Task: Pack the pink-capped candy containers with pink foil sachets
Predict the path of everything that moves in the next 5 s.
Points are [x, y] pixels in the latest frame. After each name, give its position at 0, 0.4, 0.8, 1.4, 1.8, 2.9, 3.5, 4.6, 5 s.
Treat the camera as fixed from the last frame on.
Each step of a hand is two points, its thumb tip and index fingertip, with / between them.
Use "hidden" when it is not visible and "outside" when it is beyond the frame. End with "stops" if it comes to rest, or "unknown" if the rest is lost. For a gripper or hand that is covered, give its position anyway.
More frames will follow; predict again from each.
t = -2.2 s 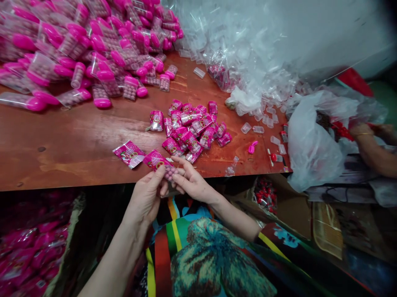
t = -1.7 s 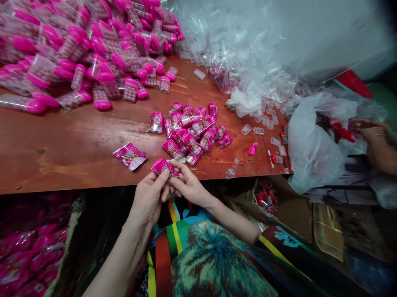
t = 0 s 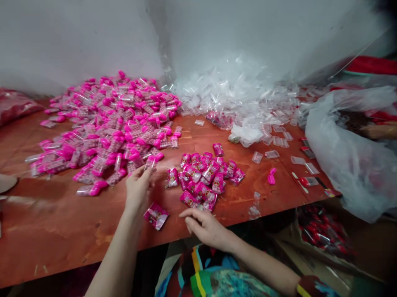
pink-capped candy container: [151, 163] [186, 217] [190, 224] [173, 207] [160, 205] [166, 202] [177, 199] [185, 209] [187, 211]
pink foil sachet: hidden hidden [157, 213] [153, 217] [152, 216] [158, 214] [163, 207] [170, 228] [171, 225]
pink foil sachet: [156, 215] [156, 215] hidden hidden hidden [150, 216] [145, 208] [142, 211] [142, 211]
left hand: [154, 167]/[154, 167] [182, 230]/[183, 222] [169, 224]/[164, 212] [162, 224]/[165, 218] [159, 229]/[162, 221] [165, 228]/[163, 219] [154, 220]/[151, 210] [169, 228]/[166, 239] [171, 227]/[170, 232]
right hand: [185, 220]/[178, 218] [182, 224]/[178, 220] [181, 233]/[184, 228] [163, 217]/[167, 211] [161, 211]/[161, 209] [164, 210]/[164, 201] [168, 205]/[172, 199] [176, 221]/[180, 212] [177, 222]/[181, 210]

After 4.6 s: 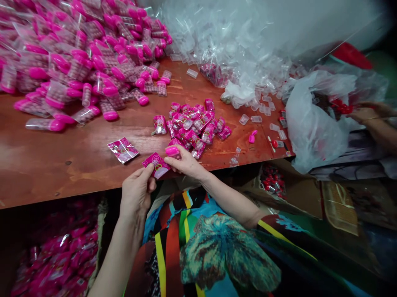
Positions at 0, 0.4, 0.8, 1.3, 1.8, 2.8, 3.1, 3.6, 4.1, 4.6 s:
pink-capped candy container: [172, 151] [174, 153] [176, 161] [176, 165] [175, 165] hidden hidden hidden hidden hidden
pink foil sachet: [156, 165] [157, 162] [155, 162] [163, 161] [161, 159] [171, 163] [174, 164] [157, 153] [162, 141] hidden
left hand: [156, 164]/[152, 174] [158, 162]/[156, 168] [157, 159]/[154, 166] [165, 159]/[169, 165] [176, 164]/[175, 172] [181, 167]/[181, 179] [181, 167]/[178, 173] [169, 156]/[161, 152] [174, 149]/[162, 135] [168, 127]/[160, 115]
right hand: [163, 159]/[166, 154] [164, 160]/[167, 153] [175, 163]/[175, 159] [176, 166]/[173, 157] [175, 173]/[175, 155] [180, 170]/[175, 160] [177, 170]/[175, 159] [191, 165]/[185, 162] [215, 149]/[215, 143] [210, 151]/[209, 146]

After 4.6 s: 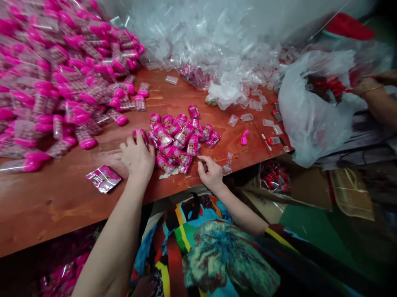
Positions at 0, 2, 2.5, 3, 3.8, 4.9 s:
bunch of filled pink sachets: [143, 138] [4, 279] hidden hidden hidden hidden
bunch of filled pink sachets: hidden [165, 143] [165, 143] [165, 143] [168, 127] outside
left hand: [152, 145]/[142, 134] outside unknown
right hand: [200, 164]/[198, 158] [64, 281]/[15, 296] [64, 296]/outside [188, 151]/[187, 146] [179, 123]/[186, 115] outside

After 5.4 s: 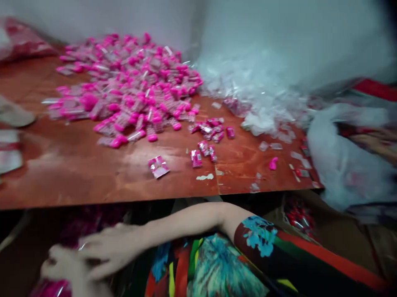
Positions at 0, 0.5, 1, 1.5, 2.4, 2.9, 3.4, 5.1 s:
bunch of filled pink sachets: [203, 153] [202, 151] [214, 144] [230, 136] [97, 221] hidden hidden hidden
bunch of filled pink sachets: [214, 129] [214, 129] [214, 129] [214, 129] [214, 129] [214, 129] [214, 129] [230, 133]
right hand: [81, 272]/[84, 259] [188, 162]/[200, 141] [211, 154]/[208, 147] [238, 140]/[237, 136] [95, 235]/[102, 200] [183, 233]/[169, 223] [235, 127]/[231, 125] [241, 131]/[241, 135]

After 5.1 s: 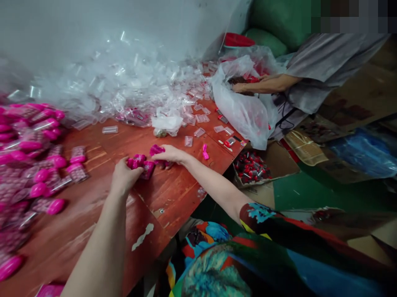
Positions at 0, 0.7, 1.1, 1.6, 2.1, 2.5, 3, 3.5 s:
pink foil sachet: [50, 291] [50, 291] [50, 291] [50, 291] [50, 291] [50, 291] outside [104, 246]
bunch of filled pink sachets: [146, 163] [148, 169] [149, 168] [151, 183] outside hidden hidden hidden
left hand: [142, 168]/[132, 158] [140, 174]/[134, 173] [146, 170]/[139, 167] [148, 192]/[139, 186] unknown
right hand: [151, 159]/[156, 159] [150, 164]/[156, 161] [150, 163]/[154, 160] [143, 187]/[146, 178] unknown

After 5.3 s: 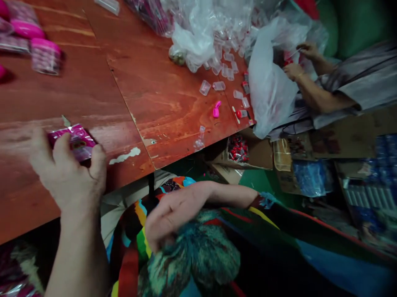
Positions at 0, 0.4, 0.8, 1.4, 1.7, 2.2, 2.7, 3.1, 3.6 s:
pink foil sachet: [74, 142] [69, 140] [81, 140] [73, 150] [70, 162] [70, 162] [70, 162] [69, 158] [79, 154]
pink-capped candy container: hidden hidden hidden hidden hidden hidden outside [13, 119] [134, 138]
left hand: [105, 149]/[69, 129] [91, 153]/[76, 137] [101, 153]/[87, 136] [97, 163]/[84, 146] outside unknown
right hand: [146, 237]/[154, 238] [142, 196]/[136, 190] [166, 130]/[161, 129] [101, 127]/[94, 124] [71, 119]/[68, 118] [65, 122]/[66, 124] [73, 113]/[68, 114] [65, 151]/[21, 143] [121, 143]/[118, 133]

